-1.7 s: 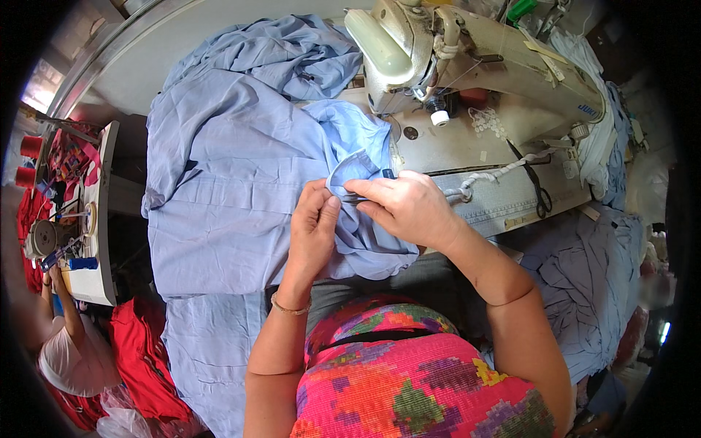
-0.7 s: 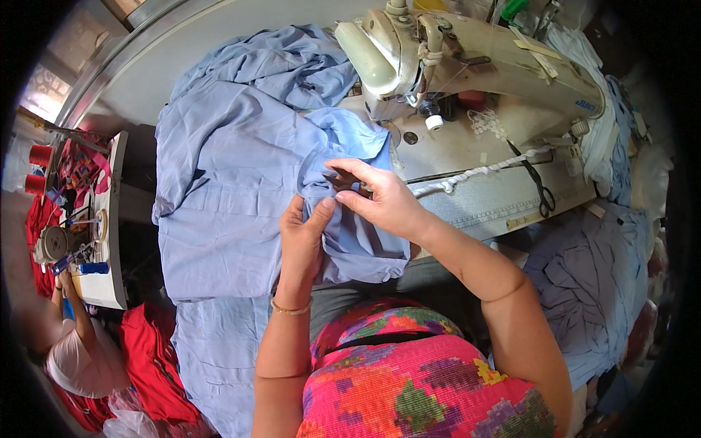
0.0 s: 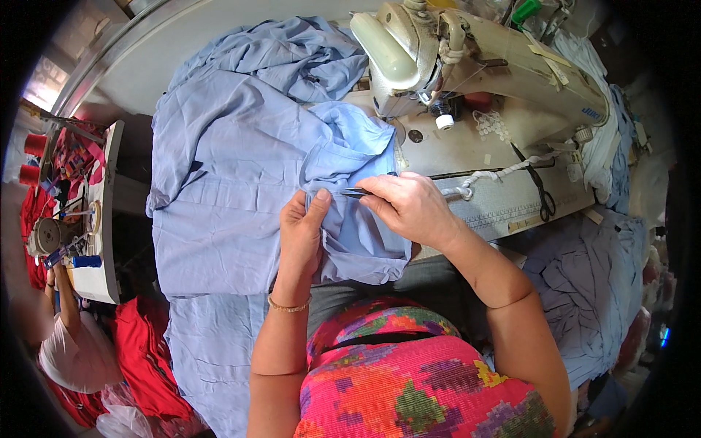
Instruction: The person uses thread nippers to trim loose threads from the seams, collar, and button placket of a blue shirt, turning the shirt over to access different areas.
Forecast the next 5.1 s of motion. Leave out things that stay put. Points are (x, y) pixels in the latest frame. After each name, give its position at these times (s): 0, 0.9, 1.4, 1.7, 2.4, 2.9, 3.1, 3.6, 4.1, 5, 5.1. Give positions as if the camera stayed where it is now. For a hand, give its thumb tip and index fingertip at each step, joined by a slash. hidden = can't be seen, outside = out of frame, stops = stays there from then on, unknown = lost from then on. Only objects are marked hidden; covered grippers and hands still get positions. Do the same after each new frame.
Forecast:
thread nippers: (359, 194) (361, 198) (347, 195) (347, 196) (363, 191) (354, 196) (352, 195) (373, 186) (361, 197) (345, 164) (344, 174)
left hand: (324, 189)/(332, 190) (326, 189)/(332, 193) (328, 191)/(332, 190) (329, 191)/(334, 190) (314, 187)/(324, 180) (319, 191)/(325, 188) (321, 192)/(327, 188) (308, 188)/(315, 180) (293, 187)/(298, 175) (342, 206)/(321, 187) (339, 206)/(321, 187)
right hand: (367, 203)/(362, 187) (355, 205)/(355, 192) (351, 203)/(355, 193) (352, 203)/(355, 194) (355, 201)/(357, 186) (353, 205)/(361, 195) (351, 204)/(359, 196) (363, 194)/(365, 181) (356, 204)/(357, 191) (328, 187)/(323, 154) (327, 194)/(321, 161)

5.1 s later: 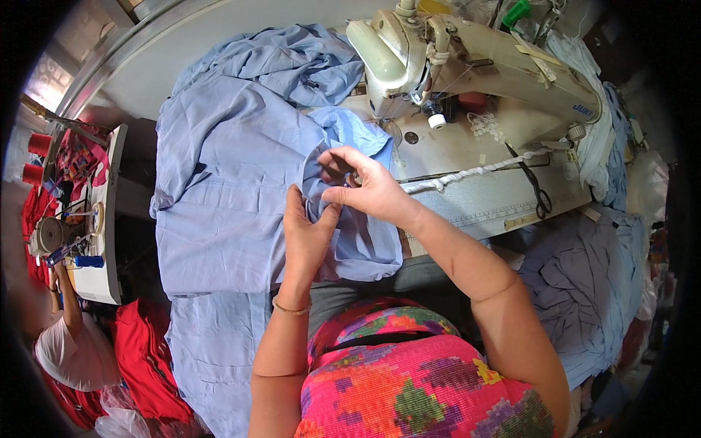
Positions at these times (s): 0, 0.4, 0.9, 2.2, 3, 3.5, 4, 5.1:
thread nippers: (343, 173) (344, 163) (360, 188) (356, 200) (346, 200) (348, 201) (350, 201) (343, 201)
left hand: (338, 204)/(320, 187) (336, 201)/(325, 193) (323, 190)/(321, 184) (326, 194)/(323, 186) stops
right hand: (327, 192)/(320, 161) (324, 184)/(321, 155) (353, 196)/(350, 179) (357, 208)/(359, 196) (358, 210)/(356, 197) (358, 211)/(361, 200) (359, 212)/(360, 198) (348, 210)/(354, 204)

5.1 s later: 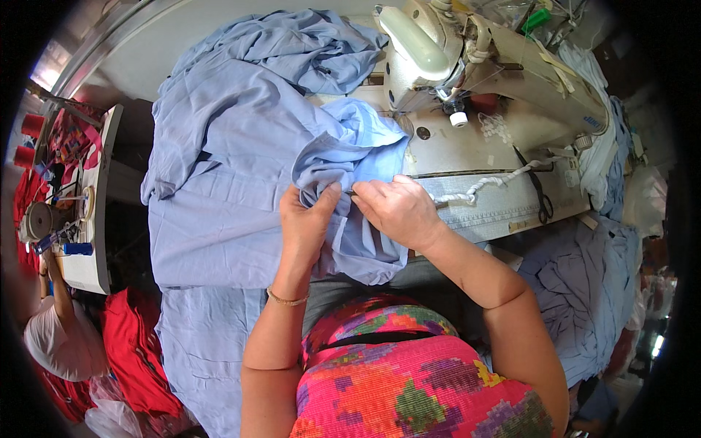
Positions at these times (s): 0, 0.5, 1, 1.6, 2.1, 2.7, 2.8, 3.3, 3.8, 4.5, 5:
light blue shirt: (266, 183) (268, 183) (268, 181) (282, 178) (285, 179) (278, 181) (279, 180) stops
thread nippers: (353, 193) (353, 193) (440, 160) (456, 159) stops
left hand: (338, 186)/(336, 176) (338, 187)/(338, 175) (316, 177)/(329, 178) (334, 204)/(335, 190) (353, 209)/(346, 194) (348, 209)/(346, 194) (350, 208)/(347, 194) (367, 195)/(363, 184) (362, 199)/(364, 188) (361, 206)/(358, 208) (362, 197)/(363, 203)
right hand: (356, 202)/(363, 196) (355, 203)/(363, 199) (433, 171)/(430, 149) (374, 190)/(358, 191) (382, 205)/(377, 167) (373, 205)/(360, 173) (364, 210)/(361, 172) (380, 188)/(379, 157) (378, 192)/(376, 156) (378, 183)/(371, 158) (381, 191)/(385, 178)

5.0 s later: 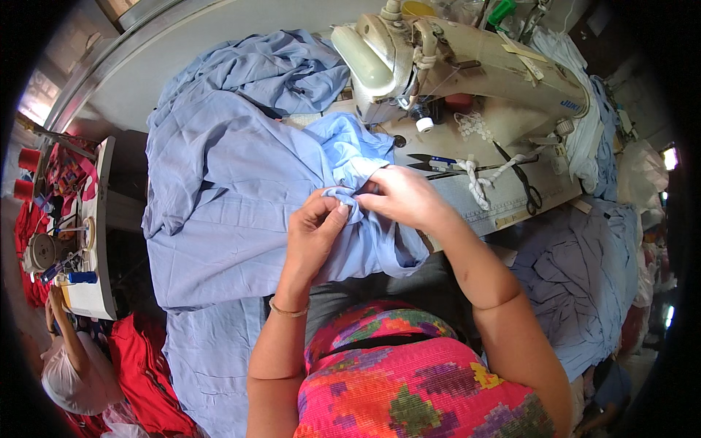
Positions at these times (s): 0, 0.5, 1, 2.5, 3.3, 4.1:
thread nippers: (434, 163) (429, 155) (365, 205) (352, 202) stops
right hand: (364, 202)/(367, 189) (440, 167)/(429, 148) (372, 219)/(370, 200) (364, 217)/(361, 199) (366, 217)/(360, 205) (361, 214)/(363, 208)

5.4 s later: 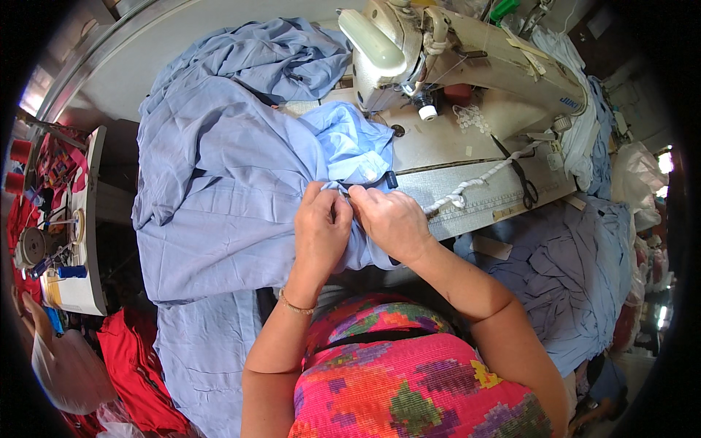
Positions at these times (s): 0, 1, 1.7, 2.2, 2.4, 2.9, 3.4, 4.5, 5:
light blue shirt: (263, 191) (261, 191) (261, 191) (262, 192) (263, 191) (263, 191) (263, 192) (265, 190) (294, 213)
thread nippers: (347, 194) (356, 197) (354, 197) (348, 196) (349, 195) (350, 195) (365, 190) (372, 177) (418, 177)
left hand: (341, 198)/(337, 200) (343, 201)/(343, 199) (343, 201)/(342, 200) (343, 201)/(339, 207) (343, 201)/(340, 206) (345, 204)/(342, 205) (342, 201)/(341, 201) (332, 196)/(338, 194) (353, 245)/(360, 231)
right hand: (358, 205)/(360, 199) (363, 209)/(362, 192) (361, 207)/(359, 192) (362, 208)/(360, 199) (360, 206)/(360, 198) (358, 205)/(360, 199) (354, 200)/(357, 174) (358, 192)/(354, 170) (430, 187)/(416, 168)

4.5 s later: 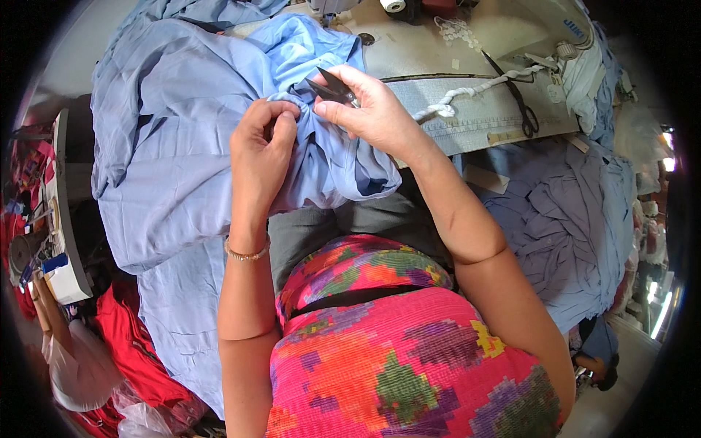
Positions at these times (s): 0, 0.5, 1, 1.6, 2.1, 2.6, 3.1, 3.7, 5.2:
light blue shirt: (225, 126) (259, 146) (259, 146) (259, 146) (259, 146) (259, 146) (259, 146) (260, 142) (215, 120)
thread nippers: (335, 90) (395, 91) (419, 90) stops
left hand: (288, 117)/(295, 114) (312, 170)/(320, 152) unknown
right hand: (316, 107)/(312, 84) (410, 102)/(390, 78) (352, 221)/(339, 214) (367, 226)/(361, 225) (379, 211)/(369, 207) (358, 201)/(351, 164) (364, 206)/(362, 182) (321, 118)/(300, 107) (310, 122)/(312, 111)

